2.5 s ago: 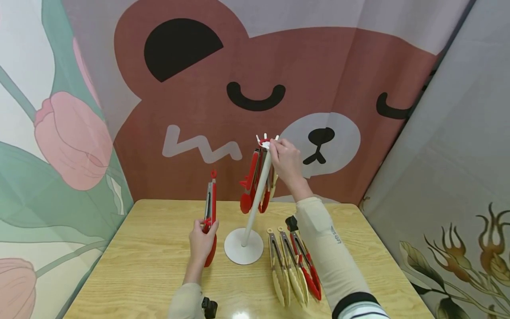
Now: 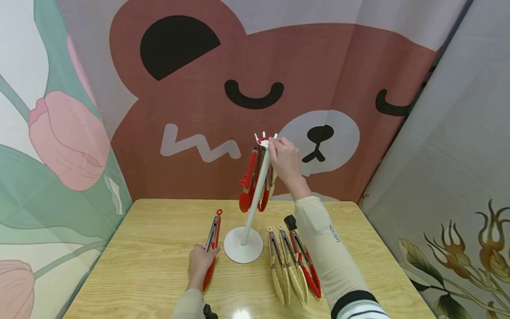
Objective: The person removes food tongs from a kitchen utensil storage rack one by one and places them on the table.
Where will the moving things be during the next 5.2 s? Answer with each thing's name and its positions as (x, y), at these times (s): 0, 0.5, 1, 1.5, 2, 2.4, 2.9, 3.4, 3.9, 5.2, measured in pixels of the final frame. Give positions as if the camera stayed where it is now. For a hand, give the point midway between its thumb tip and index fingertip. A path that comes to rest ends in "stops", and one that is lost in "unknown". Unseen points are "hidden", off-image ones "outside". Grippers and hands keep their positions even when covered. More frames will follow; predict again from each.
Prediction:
red silicone-tipped steel tongs: (212, 249) (213, 252) (215, 256) (215, 257) (217, 256) stops
left hand: (214, 251) (216, 254) (218, 258) (219, 259) (220, 260) (221, 261) (222, 261) (222, 262) (222, 262) (215, 249)

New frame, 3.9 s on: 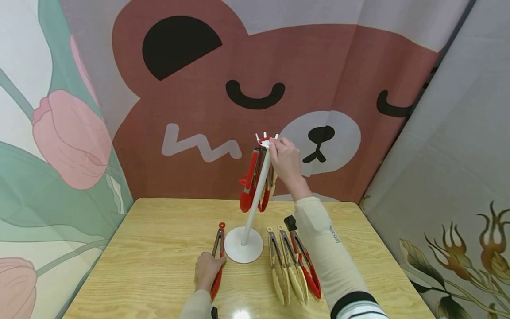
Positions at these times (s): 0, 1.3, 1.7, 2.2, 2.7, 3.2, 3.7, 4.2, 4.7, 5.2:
left hand: (222, 261) (215, 249) (217, 239) (222, 231) (223, 223) (223, 211) stops

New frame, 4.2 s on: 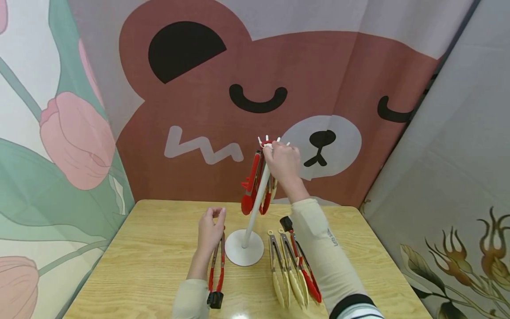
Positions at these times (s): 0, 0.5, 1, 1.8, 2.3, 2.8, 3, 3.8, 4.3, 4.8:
right hand: (272, 152) (273, 152) (277, 152) (276, 142) (275, 142) (275, 142) (273, 142) (271, 142) (267, 140) (266, 140)

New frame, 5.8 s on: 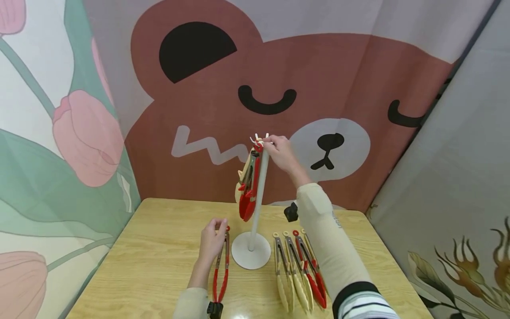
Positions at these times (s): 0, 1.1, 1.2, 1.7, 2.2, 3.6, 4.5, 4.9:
left hand: (227, 221) (233, 215) (234, 214) (239, 207) (244, 198) (255, 191) (253, 195) (252, 194)

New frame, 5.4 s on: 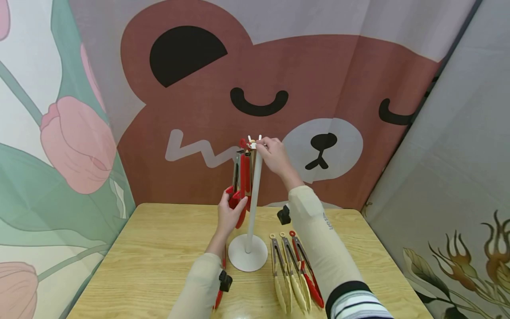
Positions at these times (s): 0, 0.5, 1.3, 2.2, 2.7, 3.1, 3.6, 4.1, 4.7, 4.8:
red silicone-tipped steel tongs: (240, 184) (231, 183) (224, 194) (218, 206) (214, 212) (212, 215) (210, 224) (209, 232) (205, 242) (205, 243)
left hand: (242, 192) (235, 191) (228, 202) (222, 214) (219, 218) (216, 222) (214, 232) (214, 241) (210, 249) (209, 250)

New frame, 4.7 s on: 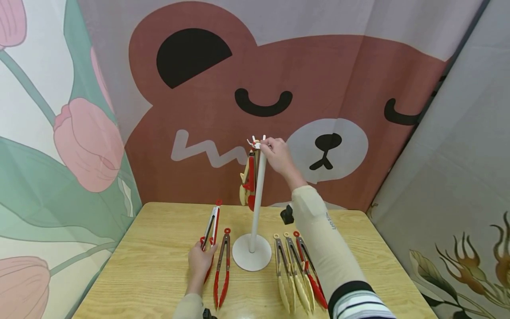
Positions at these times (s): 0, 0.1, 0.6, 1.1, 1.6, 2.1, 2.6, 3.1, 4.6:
red silicone-tipped steel tongs: (210, 240) (209, 241) (208, 248) (208, 253) (208, 256) (209, 258) stops
left hand: (214, 248) (213, 249) (211, 255) (212, 262) (213, 265) (213, 266) (213, 266) (212, 267) (216, 236)

